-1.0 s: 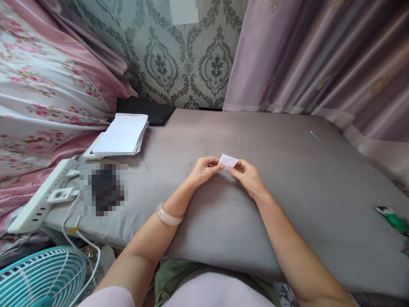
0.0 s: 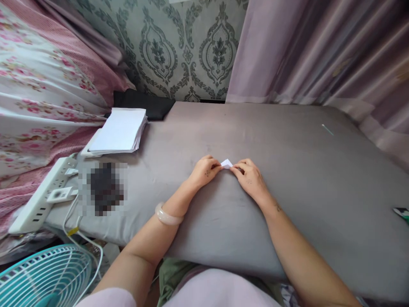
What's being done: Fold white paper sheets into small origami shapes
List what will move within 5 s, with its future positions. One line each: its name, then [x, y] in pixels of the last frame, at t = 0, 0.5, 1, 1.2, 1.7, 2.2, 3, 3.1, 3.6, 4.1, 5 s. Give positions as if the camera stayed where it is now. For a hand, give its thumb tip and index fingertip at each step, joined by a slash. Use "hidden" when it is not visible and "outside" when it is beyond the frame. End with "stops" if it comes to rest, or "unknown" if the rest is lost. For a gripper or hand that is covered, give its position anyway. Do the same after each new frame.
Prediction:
left hand: [222, 167]/[221, 169] [220, 165]/[219, 166] [220, 164]/[218, 166] [221, 164]/[218, 167] [221, 164]/[217, 167] [219, 160]/[217, 167] [219, 164]/[217, 167] [218, 164]/[217, 167] [221, 168]/[226, 168] [224, 165]/[227, 166] [232, 164]/[225, 153]
right hand: [232, 168]/[231, 169] [233, 165]/[233, 170] [232, 164]/[234, 169] [234, 164]/[236, 171] [234, 166]/[235, 168] [232, 173]/[225, 166] [226, 173]/[224, 163] [224, 174]/[223, 164] [225, 175]/[224, 170] [231, 171]/[230, 173] [239, 160]/[235, 159]

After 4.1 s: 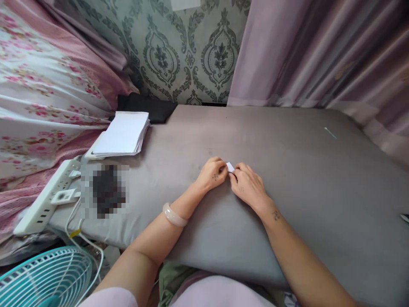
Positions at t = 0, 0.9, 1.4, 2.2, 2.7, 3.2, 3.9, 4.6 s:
small folded white paper: [230, 167] [232, 166] [237, 172] [230, 162] [235, 171] [235, 183] [233, 165] [231, 174]
left hand: [225, 168]/[228, 169] [233, 168]/[227, 156] [236, 172]/[231, 173] [229, 163]/[227, 163] [231, 162]/[235, 170] [233, 183]/[231, 187] [234, 172]/[229, 165] [231, 171]/[230, 164]
right hand: [232, 174]/[231, 177] [240, 164]/[236, 162] [244, 163]/[237, 163] [237, 168]/[231, 165] [238, 170]/[231, 170] [241, 184]/[236, 188] [235, 170]/[236, 168] [231, 170]/[231, 169]

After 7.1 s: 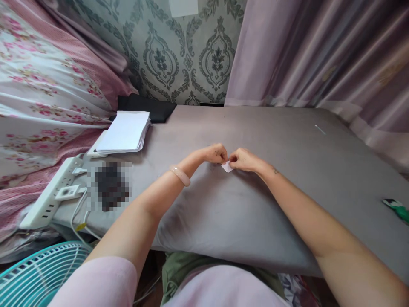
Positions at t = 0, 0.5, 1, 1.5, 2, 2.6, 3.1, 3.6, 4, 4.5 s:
left hand: [222, 163]/[225, 165] [225, 164]/[226, 167] [220, 176]/[224, 175] [224, 172]/[224, 174] [224, 168]/[223, 174] [229, 168]/[227, 169] [232, 167]/[231, 169] [228, 161]/[230, 162] [228, 165]/[229, 167] [226, 163]/[227, 166]
right hand: [233, 165]/[234, 168] [232, 165]/[230, 169] [236, 175]/[227, 168] [245, 172]/[231, 165] [237, 179]/[228, 172] [231, 166]/[230, 162] [231, 167]/[229, 168] [235, 163]/[231, 161] [231, 168]/[229, 167] [233, 162]/[230, 164]

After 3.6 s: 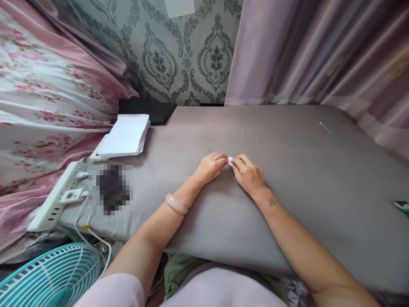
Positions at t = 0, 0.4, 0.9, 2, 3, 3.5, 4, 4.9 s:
left hand: [227, 163]/[229, 164] [227, 167]/[228, 168] [225, 164]/[226, 167] [222, 167]/[223, 164] [224, 165]/[223, 165] [225, 168]/[222, 167] [223, 167]/[221, 167] [225, 166]/[226, 164]
right hand: [234, 164]/[231, 163] [231, 169]/[228, 168] [232, 164]/[230, 165] [226, 171]/[233, 167] [224, 168]/[236, 168] [229, 171]/[237, 170] [233, 171]/[235, 170] [232, 168]/[229, 165]

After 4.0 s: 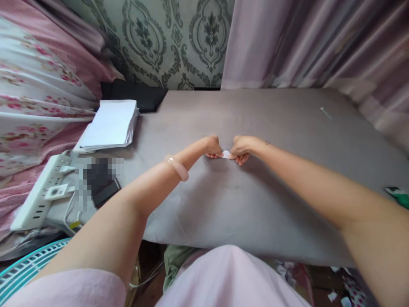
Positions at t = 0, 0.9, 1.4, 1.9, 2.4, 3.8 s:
left hand: [220, 156]/[218, 157] [222, 155]/[223, 154] [226, 155]/[227, 154] [226, 153]/[224, 154] [216, 153]/[220, 151] [222, 151]/[220, 155]
right hand: [231, 160]/[233, 160] [229, 157]/[226, 155] [228, 155]/[223, 154] [228, 155]/[224, 155] [230, 155]/[226, 154] [233, 153]/[232, 158]

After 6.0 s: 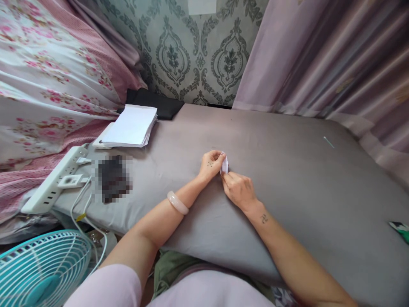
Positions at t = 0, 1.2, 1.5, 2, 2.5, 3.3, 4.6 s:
small folded white paper: [224, 165] [230, 172] [236, 169] [233, 168] [233, 169] [234, 173] [224, 162]
left hand: [226, 154]/[226, 157] [234, 161]/[234, 161] [234, 164]/[235, 160] [233, 164]/[234, 163] [233, 162]/[234, 164] [234, 165]/[239, 163] [222, 158]/[225, 157]
right hand: [226, 177]/[224, 180] [235, 165]/[234, 162] [239, 165]/[234, 167] [236, 166]/[231, 166] [237, 164]/[233, 164] [238, 164]/[234, 165] [226, 177]/[221, 171]

